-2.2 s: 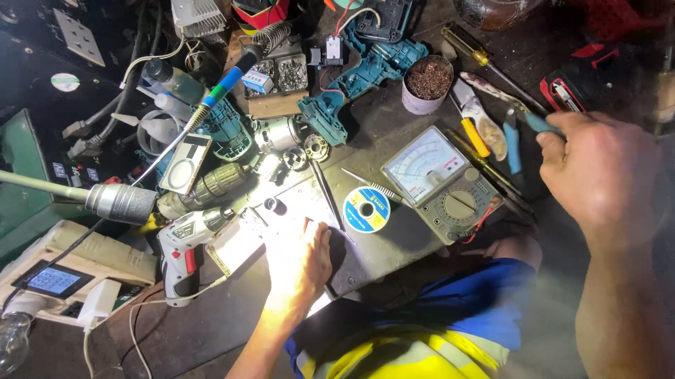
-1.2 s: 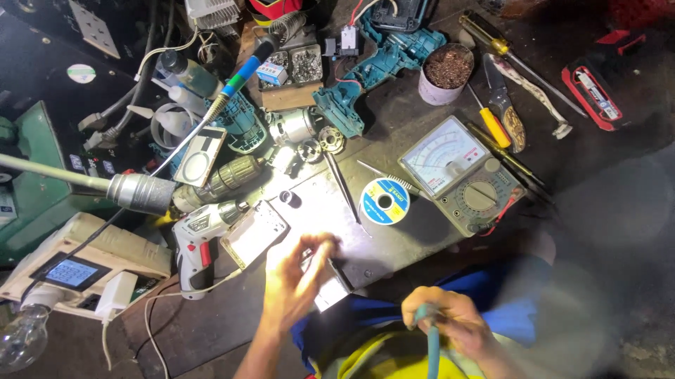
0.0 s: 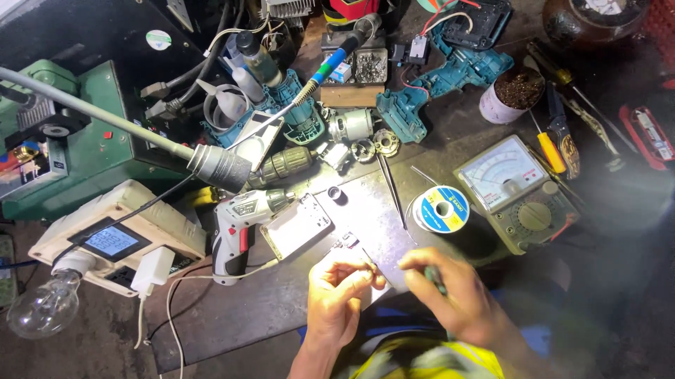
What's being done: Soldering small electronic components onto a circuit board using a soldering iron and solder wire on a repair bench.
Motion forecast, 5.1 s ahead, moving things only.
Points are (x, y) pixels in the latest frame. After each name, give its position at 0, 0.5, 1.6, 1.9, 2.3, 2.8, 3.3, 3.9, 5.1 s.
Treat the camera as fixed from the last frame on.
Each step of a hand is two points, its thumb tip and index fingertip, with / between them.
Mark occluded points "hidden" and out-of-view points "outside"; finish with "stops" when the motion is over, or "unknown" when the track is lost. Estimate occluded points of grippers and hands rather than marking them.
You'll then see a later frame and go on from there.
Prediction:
teal-handled cutting pliers: (436, 279) (405, 265) (420, 256) (420, 257) (415, 266) (407, 257) (409, 252) (407, 250) (408, 256)
small electronic component: (372, 268) (364, 251) (377, 256) (376, 255) (371, 255) (369, 251) stops
left hand: (370, 276)/(366, 268) (361, 256)/(357, 245) (374, 263)/(388, 258) (377, 262)/(385, 265) (368, 260)/(371, 262) (369, 261)/(373, 255) (367, 256)/(373, 269) (365, 253)/(369, 268) (363, 256)/(366, 247)
right hand: (411, 276)/(404, 266) (373, 260)/(368, 251) (381, 263)/(378, 255) (382, 263)/(381, 257) (379, 261)/(379, 254) (373, 252)/(371, 252) (373, 249)/(372, 248) (373, 249)/(372, 248) (375, 254)/(374, 244)

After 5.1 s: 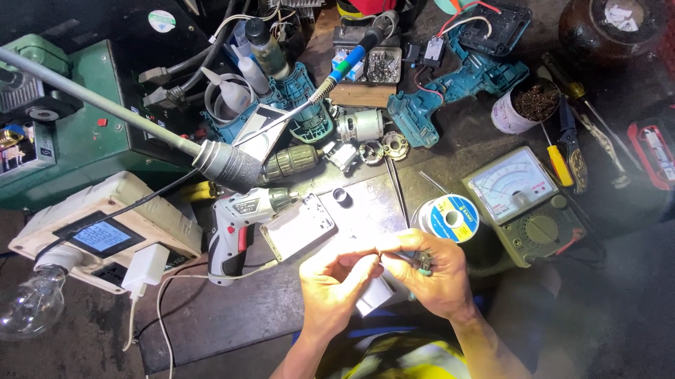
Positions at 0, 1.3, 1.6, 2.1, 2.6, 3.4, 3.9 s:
teal-handled cutting pliers: (422, 263) (435, 265) (433, 261) (402, 271) (415, 267) (386, 280) (387, 278)
small electronic component: (379, 254) (385, 246) (383, 244) (348, 243) (344, 247) (362, 255) (362, 255)
left hand: (374, 260)/(377, 251) (382, 260)/(381, 242) (378, 252)/(379, 243) (346, 250)/(344, 241) (343, 255)/(343, 247) (359, 262)/(358, 253) (360, 262)/(359, 250)
right hand: (387, 259)/(387, 248) (394, 252)/(402, 249) (394, 250)/(402, 243) (367, 271)/(372, 246) (402, 270)/(392, 243) (370, 285)/(383, 312) (371, 282)/(374, 295)

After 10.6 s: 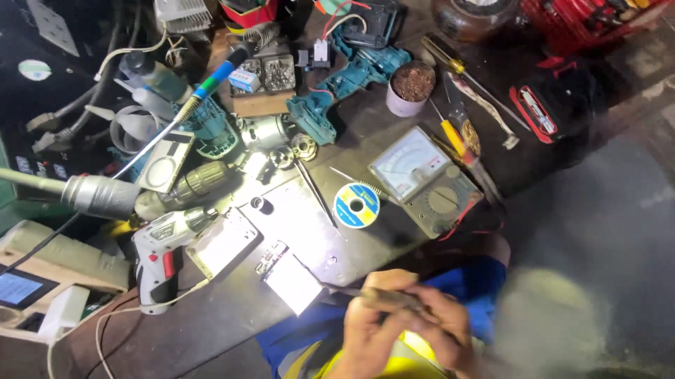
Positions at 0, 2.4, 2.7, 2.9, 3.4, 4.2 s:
yellow-handled soldering iron: (385, 300) (408, 239) (414, 241) (412, 245) (401, 243) (425, 213)
left hand: (415, 314)/(415, 300) (418, 335)/(415, 331) (296, 302)/(296, 301) (283, 301)/(284, 298) (261, 306)/(261, 301) (336, 243)/(371, 188)
right hand: (413, 319)/(405, 289) (416, 240)/(428, 243) (419, 245)/(432, 242) (416, 242)/(426, 234) (416, 253)/(410, 238) (425, 229)/(434, 230)

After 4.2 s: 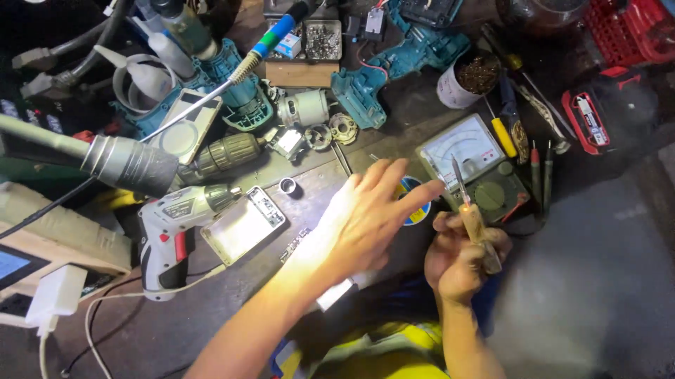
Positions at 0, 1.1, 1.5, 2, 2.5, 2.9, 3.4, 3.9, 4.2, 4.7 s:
yellow-handled soldering iron: (471, 219) (318, 321) (374, 288) (388, 289) (378, 286) (365, 274) (383, 281) (364, 286) (362, 288) (356, 284)
solder wire spool with blue and yellow label: (411, 201) (251, 331) (218, 377) (186, 338) (176, 342) stops
circuit board with silver battery cell: (325, 284) (325, 284) (325, 284) (325, 284) (325, 284) (325, 284) (322, 271) (327, 271) stops
left hand: (374, 243)/(429, 189) (262, 333)/(226, 319) outside/(209, 347) (196, 339)/(170, 312) (302, 324)/(294, 303) (281, 319)/(283, 311) (277, 270)/(274, 271) (279, 259)/(277, 262) (278, 256)/(277, 260) (281, 256)/(278, 256)
right hand: (471, 237)/(481, 238) (290, 368)/(326, 342) (342, 310)/(383, 299) (352, 308)/(399, 303) (349, 312)/(393, 302) (342, 297)/(378, 284) (395, 278)/(370, 268) (354, 284)/(365, 278) (348, 282)/(354, 277) (345, 278)/(348, 274)

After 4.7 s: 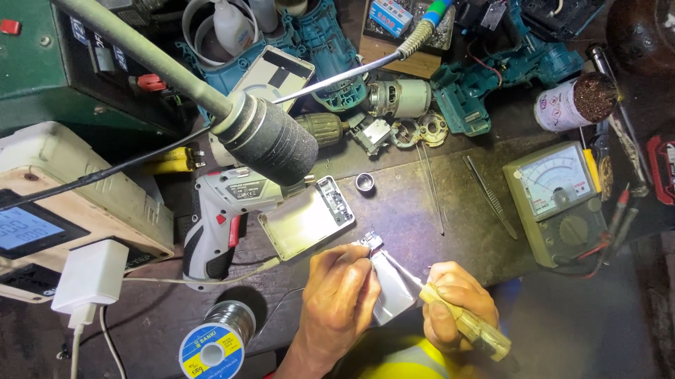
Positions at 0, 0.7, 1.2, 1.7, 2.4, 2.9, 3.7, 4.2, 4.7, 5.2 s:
right hand: (436, 301)/(438, 297) (433, 299)/(437, 292) (428, 296)/(434, 288) (425, 296)/(431, 288) (426, 291)/(432, 286) stops

